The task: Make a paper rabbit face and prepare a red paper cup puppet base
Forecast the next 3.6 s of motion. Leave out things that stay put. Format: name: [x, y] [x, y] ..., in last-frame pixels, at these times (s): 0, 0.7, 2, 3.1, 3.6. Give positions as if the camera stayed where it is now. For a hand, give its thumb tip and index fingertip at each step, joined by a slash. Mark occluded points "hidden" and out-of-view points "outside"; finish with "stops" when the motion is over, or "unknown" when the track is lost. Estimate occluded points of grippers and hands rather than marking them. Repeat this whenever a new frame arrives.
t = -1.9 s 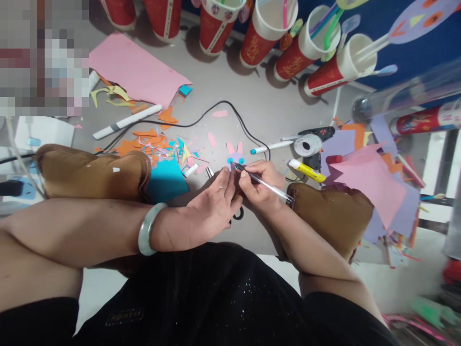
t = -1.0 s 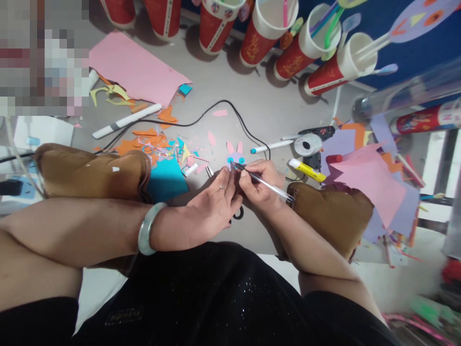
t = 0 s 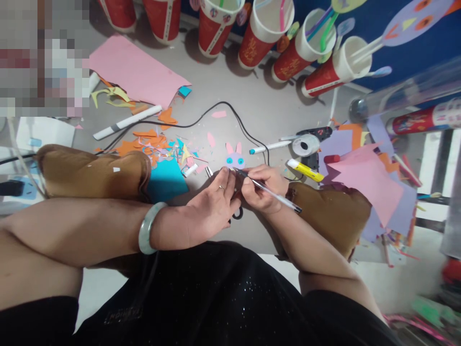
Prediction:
clear pen with black ends: [271, 192] [263, 183] [263, 182] [263, 183] [272, 193]

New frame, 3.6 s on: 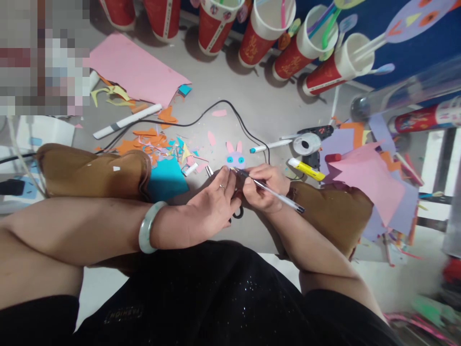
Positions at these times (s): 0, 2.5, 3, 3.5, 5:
clear pen with black ends: [273, 192] [262, 130] [265, 128] [265, 188] [248, 193]
right hand: [246, 176]/[250, 178] [265, 122]/[266, 114] [274, 123]/[270, 112] [277, 168]/[264, 161] [394, 265]/[387, 259]

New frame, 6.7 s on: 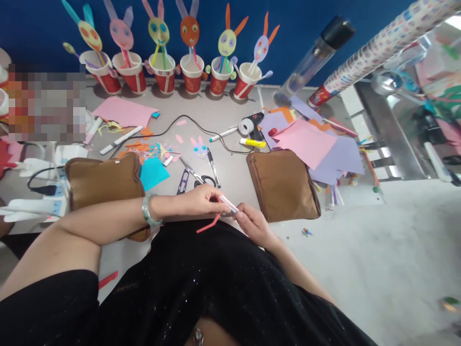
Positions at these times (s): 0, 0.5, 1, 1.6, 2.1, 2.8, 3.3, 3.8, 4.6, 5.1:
bunch of colored straws: [226, 205] [225, 206] [228, 209] [234, 217] [229, 248] [218, 187] [217, 183] [215, 184] [212, 137] [202, 128]
purple thread snips: [184, 181] [184, 181] [184, 181] [184, 181] [182, 186] [242, 147] [227, 191] [227, 187] [234, 124] [222, 113]
left hand: [233, 209]/[222, 211] [232, 203]/[220, 207] [231, 206]/[218, 212] [230, 217]/[214, 216] [228, 253]/[224, 250] [225, 186]/[218, 189] [220, 182]/[210, 186] [220, 180]/[209, 184] [224, 134]/[213, 140] [211, 124]/[203, 137]
right hand: [236, 211]/[235, 219] [229, 211]/[234, 221] [245, 219]/[253, 230] [234, 185]/[232, 194] [192, 183]/[189, 178] [233, 153]/[231, 151] [231, 187]/[223, 202] [229, 178]/[219, 194] [207, 136]/[226, 133] [205, 117]/[208, 124]

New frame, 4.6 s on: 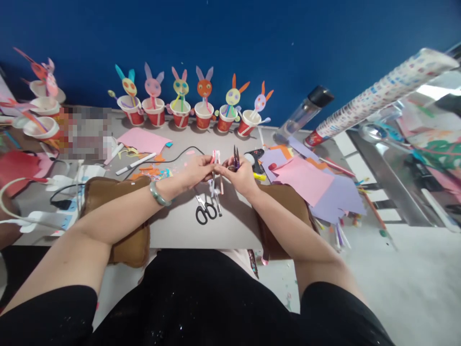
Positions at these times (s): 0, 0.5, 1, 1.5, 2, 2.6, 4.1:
bunch of colored straws: [216, 168] [208, 159] [211, 158] [209, 159] [216, 167] [202, 156] [201, 161]
purple thread snips: [236, 160] [225, 144] [229, 143] [229, 141] [234, 141] [226, 143] [220, 145]
left hand: [227, 167]/[217, 171] [216, 157]/[208, 167] [215, 152]/[207, 158] [208, 150]/[208, 159] [217, 159]/[212, 179] [213, 149]/[205, 155] [209, 155]/[202, 154]
right hand: [212, 168]/[229, 166] [211, 151]/[214, 156] [214, 150]/[218, 159] [218, 151]/[220, 159] [221, 145]/[226, 154] [213, 152]/[216, 160] [209, 153]/[219, 160]

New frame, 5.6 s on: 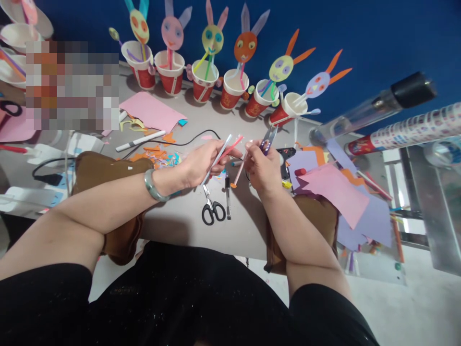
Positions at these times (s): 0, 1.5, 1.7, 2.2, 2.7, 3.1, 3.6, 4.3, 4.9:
bunch of colored straws: [228, 158] [223, 163] [223, 164] [224, 168] [230, 166] [227, 169] [227, 170] [224, 165] [224, 164]
purple thread snips: [267, 142] [259, 147] [258, 147] [257, 146] [258, 145] [260, 145] [257, 146] [258, 144] [247, 189]
left hand: [227, 144]/[235, 156] [234, 154]/[226, 162] [233, 155]/[226, 160] [230, 153]/[230, 161] [234, 151]/[228, 169] [234, 155]/[231, 173] [236, 159]/[237, 170] [235, 157]/[235, 164] [234, 154]/[235, 160]
right hand: [244, 138]/[251, 149] [236, 148]/[242, 153] stops

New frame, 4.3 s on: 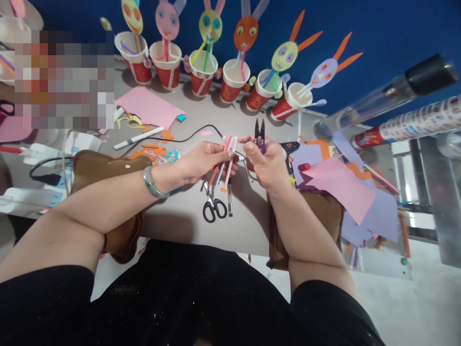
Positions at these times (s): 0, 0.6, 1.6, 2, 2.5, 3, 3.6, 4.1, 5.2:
bunch of colored straws: [225, 161] [224, 160] [231, 176] [231, 176] [230, 174] [227, 171] [225, 169] [225, 167] [232, 170]
purple thread snips: [260, 138] [248, 185] [254, 186] stops
left hand: [235, 153]/[236, 160] [235, 149]/[236, 156] [244, 170]/[243, 178] [245, 170]/[245, 179] [244, 164]/[244, 170] [243, 158]/[241, 167] [241, 155]/[242, 163] [241, 152]/[240, 162] [249, 153]/[247, 164]
right hand: [245, 138]/[242, 147] [243, 173]/[250, 176] [235, 154]/[243, 158] [235, 156]/[242, 159] [234, 156]/[241, 158] [234, 153]/[236, 155] [235, 152]/[238, 147] [236, 150]/[241, 147] [244, 153]/[248, 156]

